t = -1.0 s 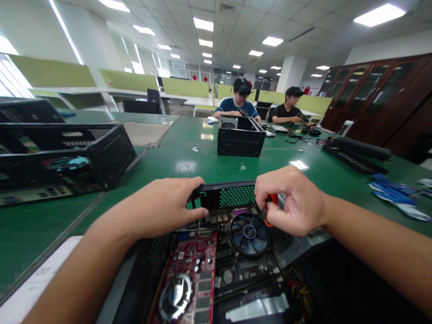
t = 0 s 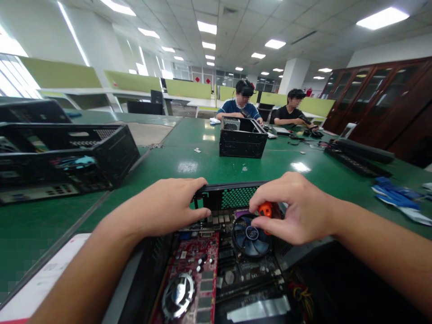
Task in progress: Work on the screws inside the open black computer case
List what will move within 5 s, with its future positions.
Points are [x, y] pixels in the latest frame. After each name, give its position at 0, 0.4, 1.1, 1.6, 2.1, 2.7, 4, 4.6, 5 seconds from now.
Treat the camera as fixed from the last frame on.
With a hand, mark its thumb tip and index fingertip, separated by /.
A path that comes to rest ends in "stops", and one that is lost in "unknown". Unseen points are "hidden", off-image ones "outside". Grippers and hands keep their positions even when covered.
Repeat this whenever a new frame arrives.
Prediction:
orange and black screwdriver: [266, 214] [250, 220] [249, 217] [249, 184] [246, 190] [249, 190] [274, 212] [282, 208] [277, 214]
right hand: [253, 217]/[255, 224] [242, 215]/[237, 219] [238, 221]/[230, 211] [243, 188]/[251, 171] [242, 193]/[241, 182] [238, 193]/[246, 185] [267, 209]/[272, 216] [275, 213]/[283, 218] [273, 216]/[280, 221]

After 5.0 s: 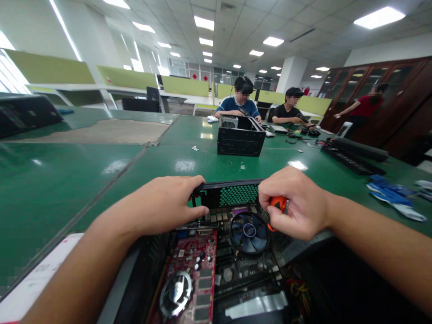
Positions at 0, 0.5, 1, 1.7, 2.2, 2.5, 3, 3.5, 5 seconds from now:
orange and black screwdriver: [275, 212] [276, 212] [274, 211] [256, 208] [252, 211] [248, 214] [241, 187] [244, 189] [250, 190]
right hand: [271, 214]/[279, 218] [272, 214]/[280, 219] [270, 213]/[270, 217] [260, 209]/[248, 207] [257, 211]/[245, 215] [236, 220]/[228, 211] [245, 189]/[230, 178] [245, 189]/[231, 182] [242, 193]/[243, 191]

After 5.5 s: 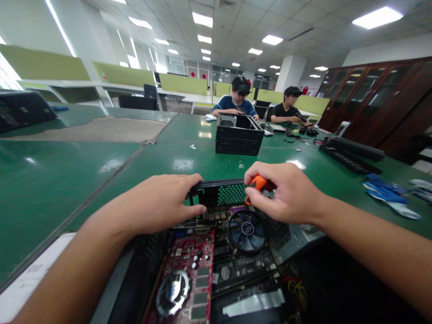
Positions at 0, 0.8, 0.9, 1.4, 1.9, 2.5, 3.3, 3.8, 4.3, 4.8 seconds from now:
orange and black screwdriver: [254, 189] [269, 210] [270, 210] [255, 206] [245, 207] [245, 207] [242, 185] [244, 188] [243, 188] [268, 204]
right hand: [250, 193]/[250, 194] [264, 215]/[267, 220] [264, 216]/[267, 222] [249, 210]/[233, 201] [241, 205]/[228, 201] [234, 210]/[225, 200] [240, 185]/[226, 178] [236, 188]/[230, 185] [245, 185]/[228, 182] [267, 200]/[261, 209]

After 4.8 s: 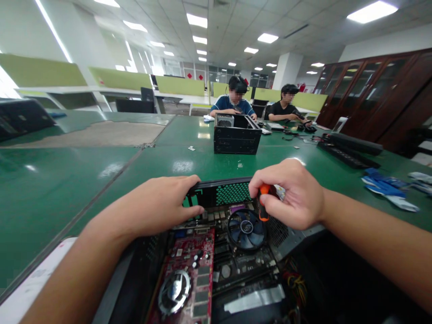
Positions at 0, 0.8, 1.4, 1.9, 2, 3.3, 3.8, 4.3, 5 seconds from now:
orange and black screwdriver: [264, 202] [268, 204] [268, 205] [266, 204] [269, 205] [239, 211] [273, 174] [367, 298] [285, 265]
open black computer case with red graphics card: [233, 260] [233, 260] [233, 260] [233, 260] [233, 260] [233, 260] [233, 260] [238, 267] [254, 206]
left hand: [200, 209]/[199, 192] [200, 208]/[198, 193] [200, 208]/[198, 192] [199, 208]/[199, 193] [199, 208]/[199, 193] [201, 210]/[197, 194] [203, 195]/[200, 181] unknown
right hand: [263, 199]/[257, 207] [267, 207]/[271, 213] [269, 208]/[272, 213] [263, 209]/[265, 212] [255, 211]/[258, 214] [225, 225]/[230, 213] [250, 207]/[250, 200] outside/[299, 323] [242, 296]/[247, 264]

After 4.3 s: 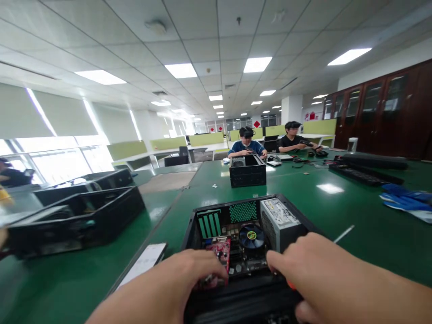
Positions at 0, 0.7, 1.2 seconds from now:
orange and black screwdriver: [314, 261] [282, 262] [287, 292]
open black computer case with red graphics card: [246, 259] [258, 219] [259, 229]
right hand: [295, 299]/[273, 275] [250, 281]/[254, 260] [255, 298]/[259, 279]

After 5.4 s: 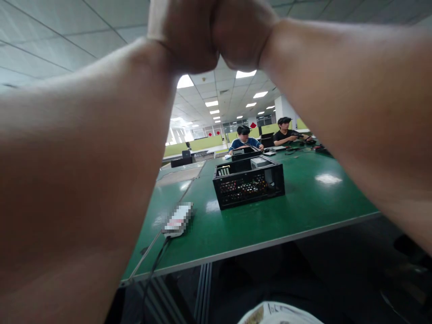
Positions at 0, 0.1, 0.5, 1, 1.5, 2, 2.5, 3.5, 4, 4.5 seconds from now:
orange and black screwdriver: hidden hidden [245, 182] [252, 205] [252, 203] [253, 203] [255, 205] [259, 209] [257, 203] [242, 188]
left hand: [229, 25]/[227, 3] [235, 72]/[237, 34] [250, 194]/[248, 184] [253, 214]/[250, 205] stops

